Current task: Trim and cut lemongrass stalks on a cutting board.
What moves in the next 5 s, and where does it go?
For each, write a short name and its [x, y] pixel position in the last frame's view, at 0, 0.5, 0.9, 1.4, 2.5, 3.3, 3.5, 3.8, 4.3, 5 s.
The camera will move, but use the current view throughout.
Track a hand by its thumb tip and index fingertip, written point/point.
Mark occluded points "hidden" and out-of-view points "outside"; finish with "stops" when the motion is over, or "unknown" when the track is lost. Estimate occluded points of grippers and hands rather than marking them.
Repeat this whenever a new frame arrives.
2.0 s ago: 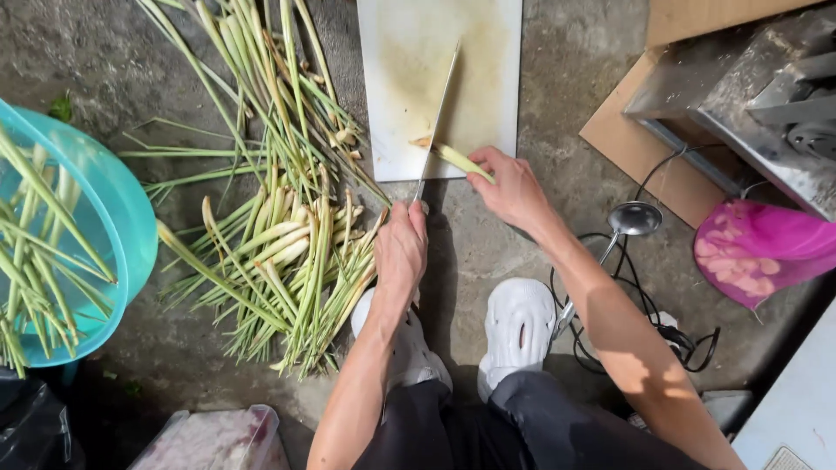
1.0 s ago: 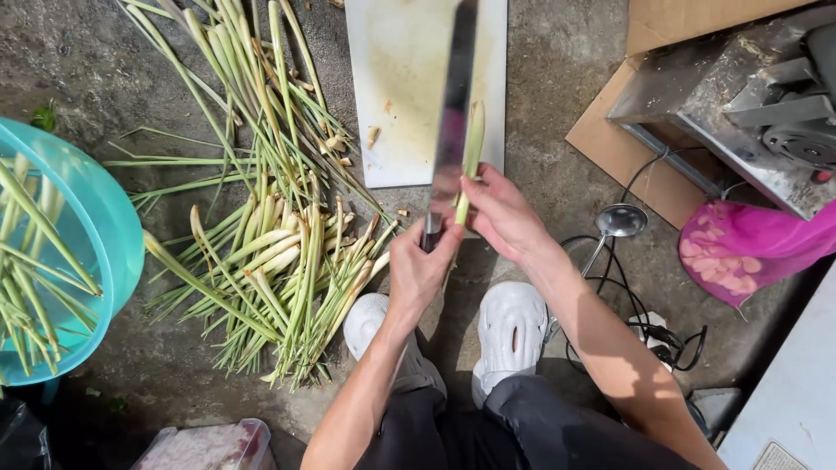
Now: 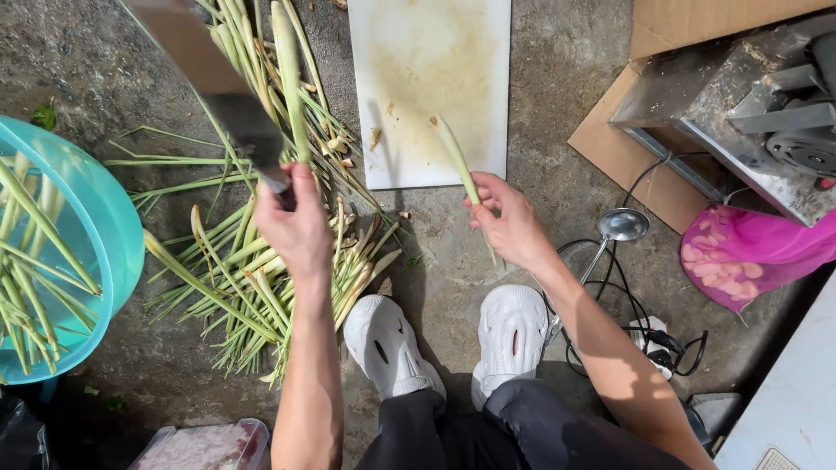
large kitchen knife: [216, 89] [340, 155] outside [22, 255] [417, 139] [423, 140] [403, 128] [379, 131] [201, 59] [222, 159]
lemongrass stalk: [469, 185] [372, 191] [5, 256] hidden hidden hidden hidden hidden hidden hidden
lemongrass outer sheath: [293, 91] [211, 103] stops
lemongrass stalk: hidden hidden hidden [314, 232] [516, 181] [482, 182] [474, 225] [453, 223] [447, 188] hidden
left hand: [305, 166]/[311, 177] [356, 259]/[346, 260] [99, 364]/[73, 370] [112, 339]/[150, 336] [402, 224]/[397, 225] [412, 213]/[406, 221] [441, 224]/[430, 217] [436, 216]/[427, 214] [233, 87]/[217, 96] [290, 262]/[278, 259]
right hand: [474, 205]/[470, 175] [367, 216]/[372, 202] [305, 265]/[320, 262] [336, 192]/[325, 190] [461, 163]/[462, 158] [471, 175]/[470, 173] [461, 191]/[460, 187] [449, 192]/[451, 187] [434, 161]/[429, 129] [386, 195]/[376, 197]

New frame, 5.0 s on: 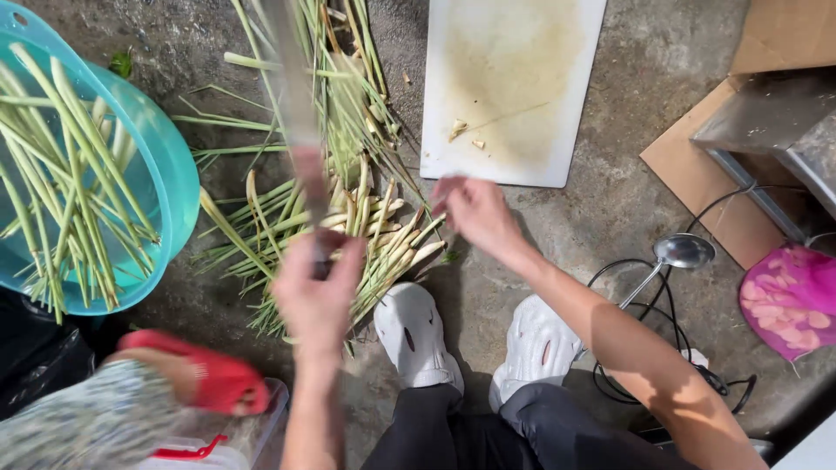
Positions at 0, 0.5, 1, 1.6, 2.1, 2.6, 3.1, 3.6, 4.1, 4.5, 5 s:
large kitchen knife: [300, 131] outside [350, 123] [402, 117] [503, 128] [514, 125] [467, 115] [362, 56] [298, 143] outside [236, 174]
lemongrass stalk: hidden hidden [389, 197] [599, 168] [575, 197] [579, 199] [529, 219] [549, 209] [362, 185] hidden hidden
left hand: [350, 246]/[339, 240] [71, 282]/[66, 288] [333, 229]/[354, 240] [416, 200]/[431, 220] [466, 214]/[460, 222] [479, 208]/[471, 210] [504, 222]/[490, 219] [407, 156]/[402, 161] [344, 263]/[331, 257] [3, 318]/outside [265, 277]/[281, 276]
right hand: [450, 188]/[437, 188] [321, 245]/[361, 249] [386, 200]/[386, 205] [607, 174]/[602, 151] [535, 164]/[537, 160] [539, 165]/[540, 160] [522, 190]/[511, 186] [538, 168]/[523, 164] [386, 156]/[378, 153] [341, 238]/[322, 228] [426, 186]/[421, 172]

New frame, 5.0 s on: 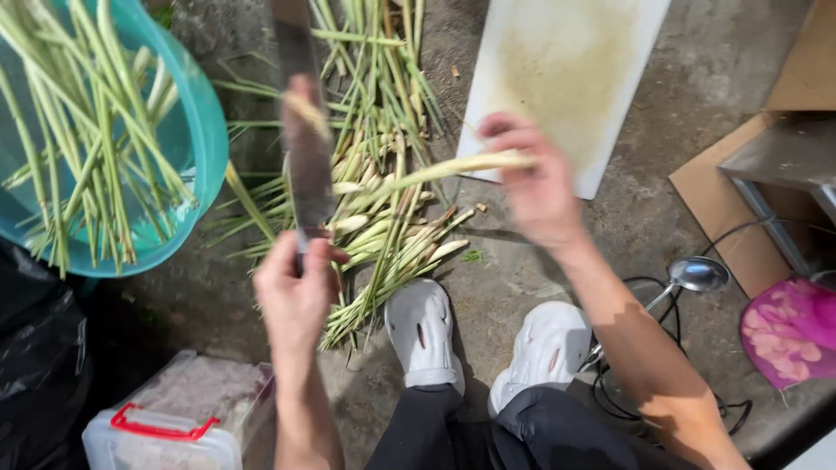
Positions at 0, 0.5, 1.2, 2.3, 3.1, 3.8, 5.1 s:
large kitchen knife: [306, 131] [510, 138] [547, 135] [572, 114] [494, 47] [496, 61] [437, 63]
lemongrass stalk: [438, 171] [658, 217] [614, 214] [562, 214] [539, 189] [527, 191] [496, 181]
left hand: [319, 236]/[331, 238] [486, 221]/[489, 235] [502, 214]/[495, 216] [566, 229]/[548, 217] [522, 147]/[513, 155] [517, 158]/[511, 157] [485, 161]/[497, 165]
right hand: [500, 161]/[494, 149] [625, 179]/[635, 143] [559, 168]/[570, 170] [592, 169]/[569, 163] [547, 203]/[538, 194] [517, 204]/[527, 188] [503, 187]/[499, 195]

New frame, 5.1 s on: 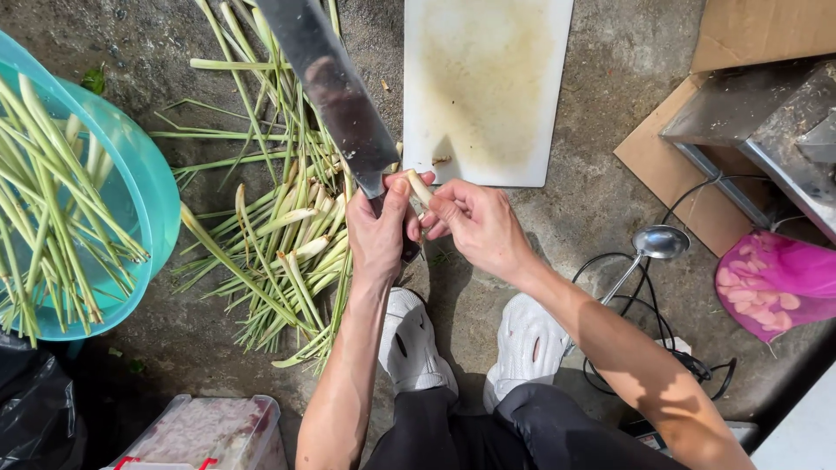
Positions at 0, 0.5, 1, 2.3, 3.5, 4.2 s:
large kitchen knife: [336, 91] [337, 73] [221, 40] [351, 127] [496, 94] [451, 105]
lemongrass stalk: [422, 196] [438, 207] [452, 188] hidden hidden hidden
lemongrass stalk: hidden hidden hidden [489, 210] [557, 189] [488, 190]
left hand: [404, 180]/[422, 179] [390, 153]/[390, 159] [273, 43]/[263, 79] [337, 252]/[364, 259] [455, 204]/[448, 207] [491, 206]/[478, 206]
right hand: [430, 202]/[430, 208] [453, 173]/[446, 186] [483, 120]/[472, 121] [470, 184]/[457, 171] [516, 156]/[517, 160] [489, 185]/[490, 165]

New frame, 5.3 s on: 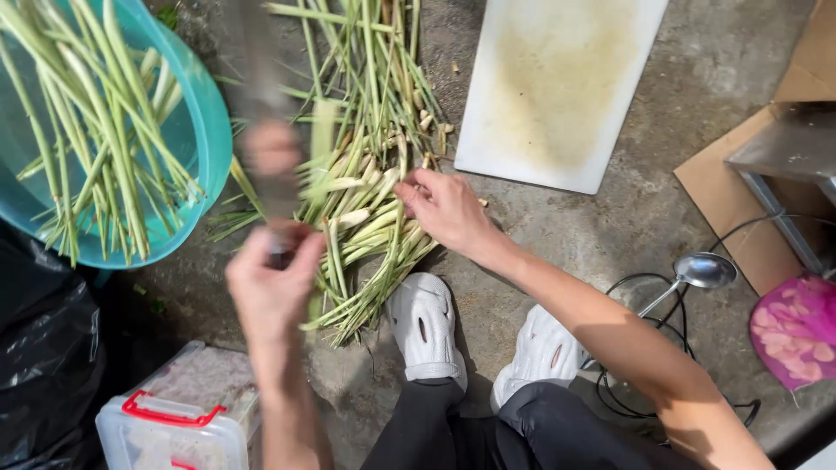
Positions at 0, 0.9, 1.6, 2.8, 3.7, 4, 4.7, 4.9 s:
large kitchen knife: [268, 124] [537, 108] [571, 118] [486, 101] [24, 167] [189, 129] [473, 35] outside
lemongrass stalk: hidden [612, 218] [623, 220] [555, 204] hidden hidden hidden hidden
lemongrass stalk: hidden hidden hidden hidden hidden [351, 193] [579, 163] [589, 169]
lemongrass outer sheath: hidden hidden hidden hidden hidden hidden [513, 130] [449, 70]
left hand: [317, 237]/[308, 231] [494, 210]/[497, 223] [523, 196]/[515, 204] [543, 222]/[530, 220] [94, 243]/[71, 242] [266, 221]/[251, 220] [511, 148]/[503, 155] [452, 87]/[455, 105]
right hand: [401, 191]/[404, 193] [585, 188]/[587, 175] [586, 178]/[588, 175] [555, 200]/[545, 188] [366, 214]/[358, 199] [397, 183]/[402, 177] [571, 166]/[560, 162] [601, 165]/[579, 157]

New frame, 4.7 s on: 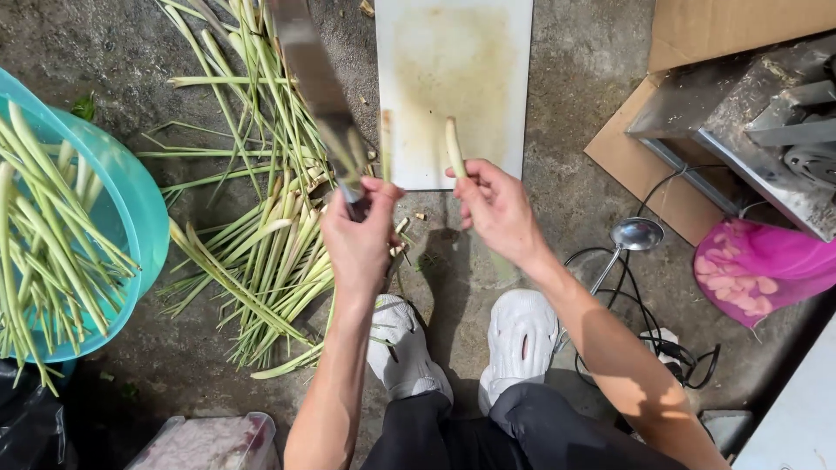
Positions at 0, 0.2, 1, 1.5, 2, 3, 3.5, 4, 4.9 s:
large kitchen knife: [323, 98] [255, 79] [452, 140] [468, 113] [463, 135] outside [21, 258] [299, 161] [467, 150]
lemongrass stalk: [464, 183] [477, 185] [538, 205] [537, 196] [533, 211] hidden hidden hidden hidden
lemongrass outer sheath: [387, 170] [313, 130] hidden hidden hidden hidden hidden hidden hidden
lemongrass stalk: hidden hidden hidden hidden hidden hidden hidden [555, 143] [541, 224]
left hand: [388, 186]/[386, 193] [319, 144]/[330, 158] [426, 224]/[428, 237] [438, 219]/[437, 224] [439, 210]/[434, 225] [7, 349]/outside [111, 318]/[122, 324] [309, 276]/[332, 276] [441, 231]/[437, 241]
right hand: [456, 187]/[449, 184] [484, 179]/[467, 175] [489, 172]/[494, 175] [493, 166]/[497, 168] [500, 184]/[500, 180] [308, 240]/[286, 232] [256, 240]/[249, 231] [602, 125]/[580, 112] [483, 186]/[489, 183]

